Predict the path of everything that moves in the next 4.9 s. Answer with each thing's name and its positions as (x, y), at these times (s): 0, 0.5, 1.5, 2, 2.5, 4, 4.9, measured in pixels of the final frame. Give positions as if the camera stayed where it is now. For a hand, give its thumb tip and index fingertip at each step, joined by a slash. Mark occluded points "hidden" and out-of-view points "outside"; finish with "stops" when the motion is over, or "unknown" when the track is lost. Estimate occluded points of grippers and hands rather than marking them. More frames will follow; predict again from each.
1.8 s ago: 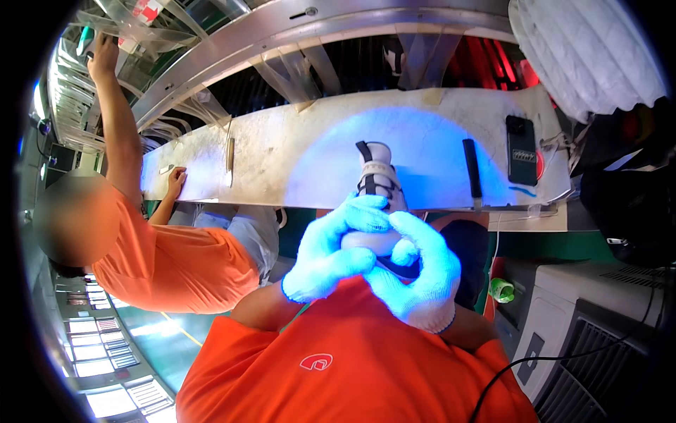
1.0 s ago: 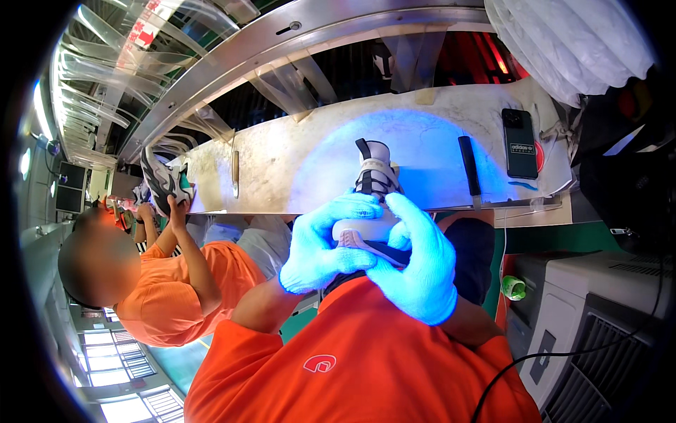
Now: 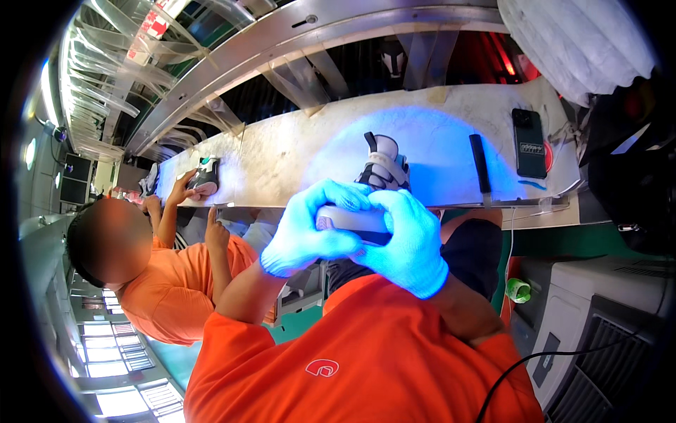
grey and black sneaker: (372, 192) (372, 190) (374, 191) (367, 186) (369, 184) (363, 182) (352, 179)
left hand: (356, 246)/(357, 206) (344, 221)/(347, 204) (341, 232)/(344, 195) (333, 217)/(335, 186) (354, 220)/(344, 183) (342, 224)/(331, 184) (353, 208)/(325, 174)
right hand: (345, 243)/(370, 198) (335, 238)/(359, 191) (360, 239)/(381, 194) (350, 229)/(372, 182) (351, 228)/(380, 183) (349, 227)/(374, 176) (337, 221)/(356, 177)

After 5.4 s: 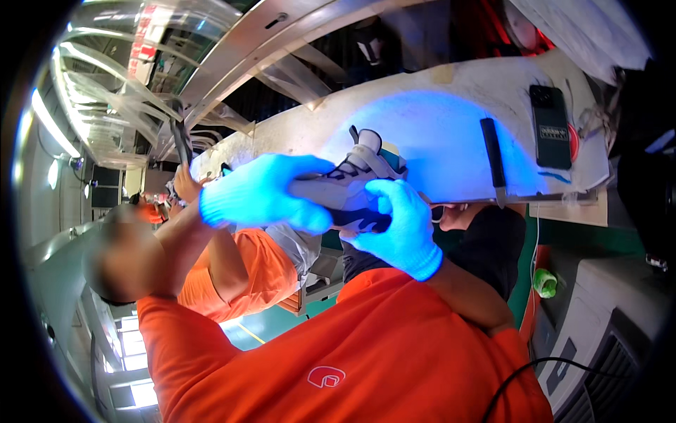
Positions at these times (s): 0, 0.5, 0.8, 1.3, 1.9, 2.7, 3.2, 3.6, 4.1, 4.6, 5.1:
grey and black sneaker: (349, 188) (351, 195) (349, 193) (346, 190) (351, 187) (383, 197) (403, 213) (431, 210) (362, 227) (364, 225) (393, 214)
left hand: (330, 223)/(330, 171) (312, 237)/(318, 178) (305, 236)/(314, 185) (318, 223)/(325, 166) (365, 199)/(330, 173) (360, 227)/(343, 155) (400, 275)/(402, 226) (428, 257)/(415, 228) (382, 284)/(364, 253) (358, 302)/(352, 292) (400, 296)/(399, 272)
right hand: (346, 231)/(367, 187) (362, 237)/(388, 214) (362, 231)/(385, 212) (353, 226)/(372, 188) (347, 219)/(362, 182) (408, 239)/(438, 182) (413, 247)/(436, 204) (410, 291)/(477, 193) (334, 280)/(343, 231) (340, 303)/(346, 250) (390, 306)/(386, 273)

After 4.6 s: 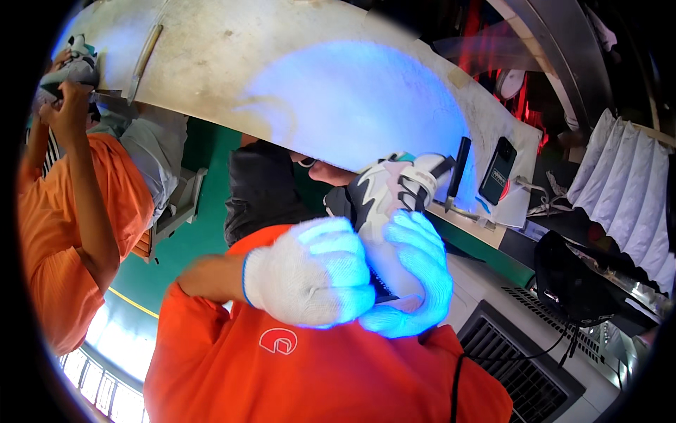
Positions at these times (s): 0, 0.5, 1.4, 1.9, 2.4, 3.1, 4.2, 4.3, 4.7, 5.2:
grey and black sneaker: (386, 217) (421, 215) (414, 213) (407, 216) (418, 209) (413, 131) (387, 141) (389, 136) (396, 134) (396, 130)
left hand: (352, 304)/(359, 297) (410, 299)/(425, 280) (414, 301)/(430, 267) (387, 274)/(368, 232) (407, 284)/(415, 252) (413, 210)/(431, 180) (365, 180)/(375, 156) (368, 182)/(376, 154) (384, 185)/(383, 150) (382, 185)/(395, 146)
right hand: (350, 315)/(401, 262) (402, 309)/(436, 288) (401, 299)/(433, 263) (389, 288)/(426, 257) (394, 299)/(443, 261) (395, 209)/(415, 174) (388, 194)/(413, 145) (385, 194)/(415, 146) (389, 192)/(423, 148) (399, 187)/(417, 145)

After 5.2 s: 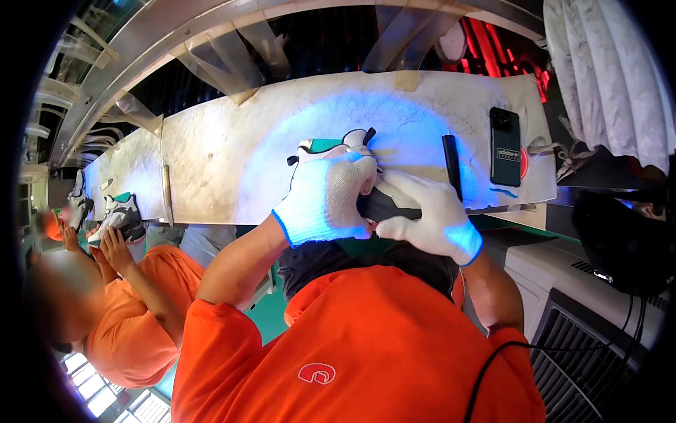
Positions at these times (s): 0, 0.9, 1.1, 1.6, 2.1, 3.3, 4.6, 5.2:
grey and black sneaker: (354, 174) (348, 167) (374, 162) (400, 173) (412, 193) (421, 225) (475, 213) (433, 250)
left hand: (368, 225)/(360, 189) (303, 163)/(306, 125) (326, 213)/(339, 137) (375, 208)/(361, 135) (372, 233)/(357, 149) (367, 253)/(394, 171) (429, 230)/(432, 207) (428, 290)/(434, 263)
right hand: (375, 225)/(383, 176) (395, 128)/(393, 127) (420, 114)/(383, 114) (467, 208)/(446, 97) (453, 249)/(431, 119) (438, 303)/(475, 183) (509, 218)/(511, 136) (475, 279)/(489, 194)

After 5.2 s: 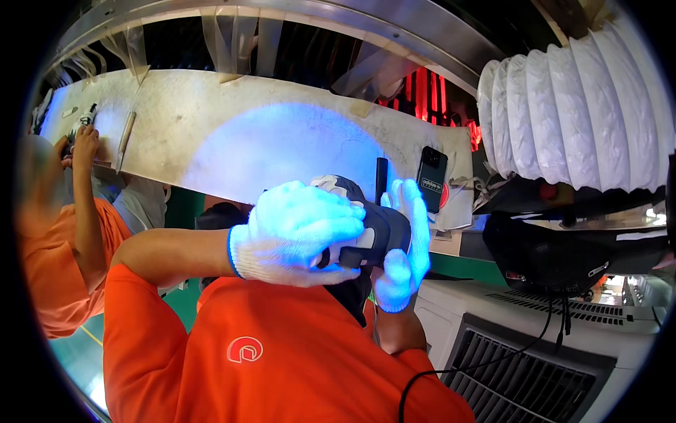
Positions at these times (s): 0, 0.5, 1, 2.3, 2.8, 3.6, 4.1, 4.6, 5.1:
grey and black sneaker: (359, 224) (351, 225) (341, 228) (271, 178) (265, 173) (261, 164) (251, 167) (260, 169) (271, 161)
black-handled knife: (381, 182) (381, 182) (381, 182) (325, 152) (301, 160) (298, 160) (285, 156) (307, 153) (311, 150)
left hand: (351, 264)/(361, 227) (344, 273)/(358, 253) (333, 282)/(352, 268) (248, 241)/(259, 131) (258, 226)/(264, 123) (257, 215)/(254, 152) (254, 219)/(246, 161) (252, 214)/(246, 156) (258, 208)/(253, 148)
right hand: (394, 254)/(410, 191) (413, 257)/(401, 216) (402, 256)/(398, 224) (378, 117)/(357, 126) (362, 113)/(334, 122) (370, 115)/(340, 120) (348, 104)/(323, 114) (378, 117)/(336, 119) (388, 110)/(344, 105)

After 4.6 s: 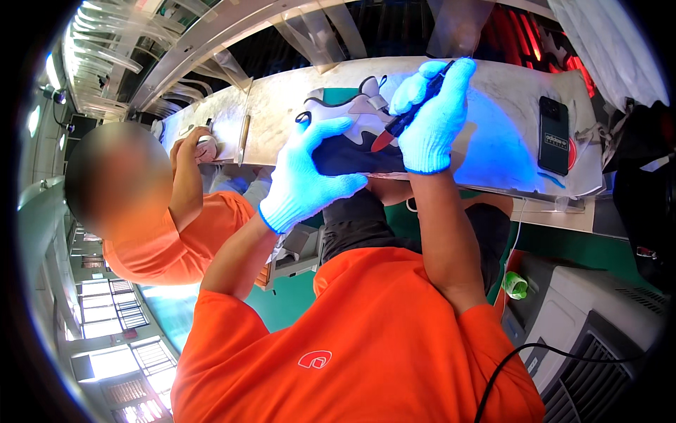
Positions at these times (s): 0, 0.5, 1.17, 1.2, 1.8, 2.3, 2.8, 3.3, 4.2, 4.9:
grey and black sneaker: (361, 135) (370, 127) (369, 124) (367, 124) (361, 127) (357, 131) (354, 132) (367, 132) (409, 108) (410, 141)
black-handled knife: (407, 114) (413, 106) (426, 113) (426, 113) (424, 120) (425, 132) (410, 130) (423, 114) (467, 135) (467, 130)
left hand: (358, 180)/(345, 125) (362, 174)/(350, 117) (362, 171)/(346, 111) (360, 172)/(344, 108) (360, 163)/(341, 90) (361, 167)/(326, 93) (367, 163)/(332, 95) (371, 156)/(337, 102) (404, 142)/(399, 80) (394, 177)/(401, 94)
right hand: (463, 61)/(422, 72) (471, 51)/(424, 57) (472, 68)/(436, 80) (469, 68)/(431, 79) (459, 78)/(414, 84) (467, 88)/(438, 92) (465, 86)/(425, 90) (437, 68)/(436, 84) (461, 97)/(456, 106) (441, 112)/(449, 118)

